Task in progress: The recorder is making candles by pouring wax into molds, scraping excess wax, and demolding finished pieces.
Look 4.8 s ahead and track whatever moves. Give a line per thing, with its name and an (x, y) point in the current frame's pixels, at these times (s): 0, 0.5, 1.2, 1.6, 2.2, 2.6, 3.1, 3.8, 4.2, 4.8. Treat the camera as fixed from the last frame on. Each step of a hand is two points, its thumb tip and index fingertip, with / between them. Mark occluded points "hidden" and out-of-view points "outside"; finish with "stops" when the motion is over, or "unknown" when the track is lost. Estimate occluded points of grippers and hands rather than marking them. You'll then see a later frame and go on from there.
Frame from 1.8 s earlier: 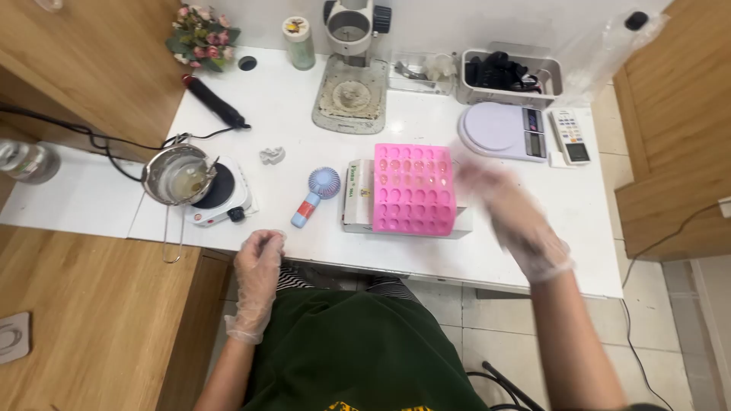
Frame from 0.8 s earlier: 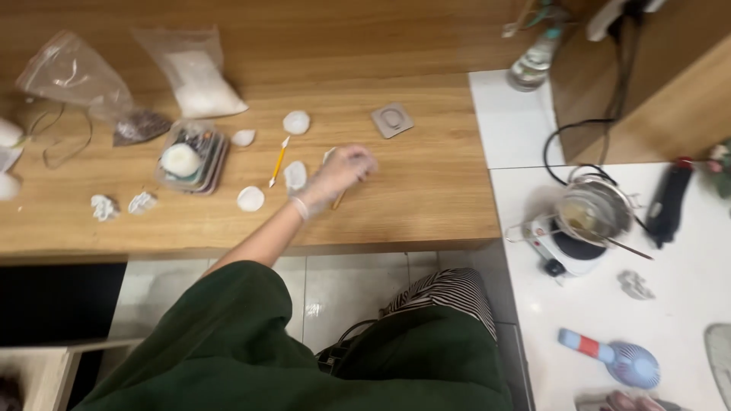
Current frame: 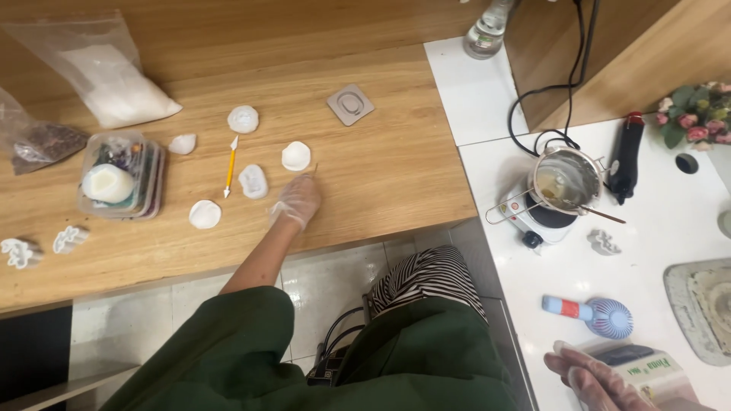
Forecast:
wooden-handled needle tool: (313, 174) (313, 174) (313, 174) (313, 174) (396, 188) outside outside outside outside hidden
left hand: (310, 187)/(311, 188) (324, 232)/(317, 198) (327, 228)/(318, 198) (335, 224)/(325, 194) (382, 204)/(382, 200) outside outside outside outside outside
right hand: (618, 371)/(591, 364) (368, 310)/(373, 310) (365, 308)/(390, 308) (388, 302)/(393, 290) (504, 345)/(526, 304) outside outside outside outside outside

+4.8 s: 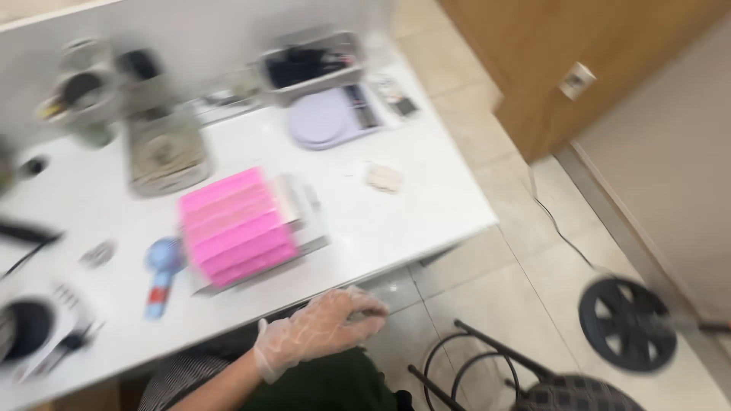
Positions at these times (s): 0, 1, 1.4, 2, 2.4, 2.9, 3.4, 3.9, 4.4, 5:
wooden-handled needle tool: hidden (373, 131) (377, 130) (375, 129) (376, 135) (362, 140) (377, 140) (354, 129) stops
left hand: (379, 327)/(382, 317) (287, 160)/(296, 146) (327, 143)/(334, 136) (334, 144)/(337, 138) (263, 125)/(264, 123) (61, 221)/(63, 219) (55, 200)/(9, 179) (297, 139)/(302, 134) (314, 144)/(315, 139) (313, 142)/(318, 135)
right hand: (523, 376)/(532, 386) (384, 118)/(376, 134) (386, 115)/(382, 131) (382, 116)/(378, 132) (392, 121)/(386, 136) (375, 123)/(372, 142) (389, 126)/(383, 140) (361, 116)/(362, 129) stops

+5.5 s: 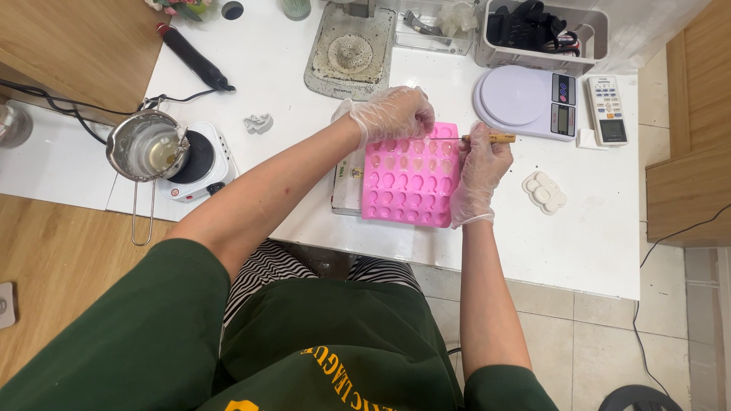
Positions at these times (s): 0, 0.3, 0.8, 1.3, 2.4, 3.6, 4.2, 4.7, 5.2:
wooden-handled needle tool: (480, 138) (479, 139) (477, 137) (492, 147) (491, 150) (493, 174) stops
left hand: (419, 134)/(426, 130) (418, 134)/(426, 130) (422, 141)/(429, 133) (406, 119)/(409, 116) (132, 151)/(135, 145) (387, 154)/(391, 144) (376, 168)/(379, 159) (395, 156)/(397, 147) (439, 145)/(443, 140)
right hand: (481, 121)/(476, 132) (480, 122)/(475, 132) (480, 121)/(474, 132) (495, 130)/(490, 142) (493, 134)/(487, 146) (496, 160)/(491, 177) (500, 157)/(495, 170) stops

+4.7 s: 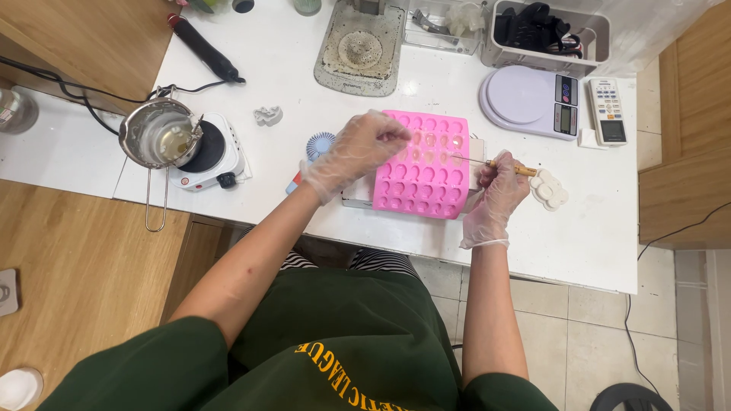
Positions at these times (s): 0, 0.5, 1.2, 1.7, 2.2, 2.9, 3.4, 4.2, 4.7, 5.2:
wooden-handled needle tool: (503, 167) (503, 163) (505, 159) (525, 149) (514, 158) (473, 132) (442, 99) (436, 96) (436, 94) (442, 89)
left hand: (407, 146)/(409, 139) (448, 138)/(451, 133) (450, 147)/(457, 139) (424, 117)/(422, 119) (133, 127)/(132, 126) (300, 99)/(297, 97) (386, 131)/(387, 119) (390, 130)/(394, 119) (394, 126)/(394, 124) (385, 123)/(384, 122)
right hand: (507, 151)/(501, 167) (508, 148)/(501, 163) (510, 144)/(502, 162) (532, 133)/(521, 142) (514, 144)/(512, 155) (473, 121)/(470, 124) (434, 90)/(436, 96) (430, 87)/(432, 95) (429, 86)/(431, 95) (438, 80)/(436, 87)

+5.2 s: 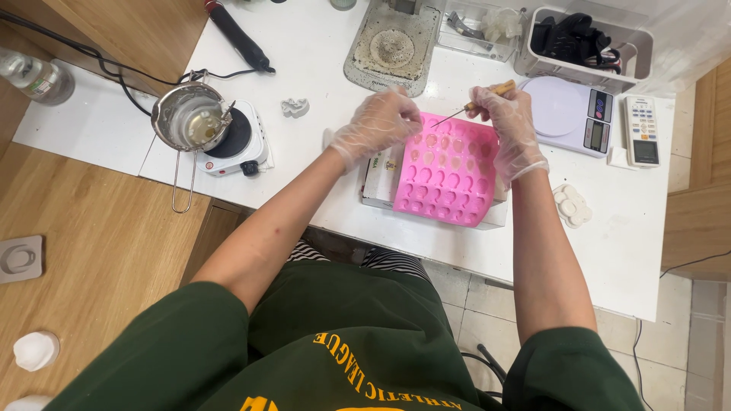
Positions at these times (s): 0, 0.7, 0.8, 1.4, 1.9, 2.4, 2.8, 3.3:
wooden-handled needle tool: (480, 102) (539, 126) (542, 128) (520, 141) (516, 140) (514, 143) (516, 143) (549, 160)
left hand: (417, 131)/(415, 131) (179, 130)/(187, 118) (183, 126)/(185, 116) (428, 128)/(429, 122) (438, 137)/(441, 129) (453, 146)/(464, 137) (454, 149)/(460, 144) (298, 87)/(291, 80)
right hand: (477, 91)/(473, 98) (540, 113)/(541, 118) (544, 115)/(540, 120) (521, 128)/(519, 135) (515, 127)/(513, 132) (514, 131)/(512, 135) (516, 130)/(514, 136) (550, 144)/(544, 154)

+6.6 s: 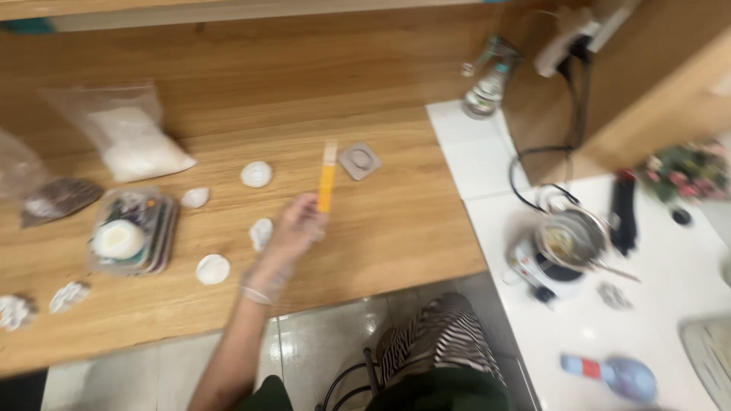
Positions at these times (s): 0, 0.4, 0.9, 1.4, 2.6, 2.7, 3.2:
yellow sculpting tool with white tips: (327, 186) outside outside outside outside outside outside
left hand: (322, 217)/(324, 204) outside outside outside outside outside outside

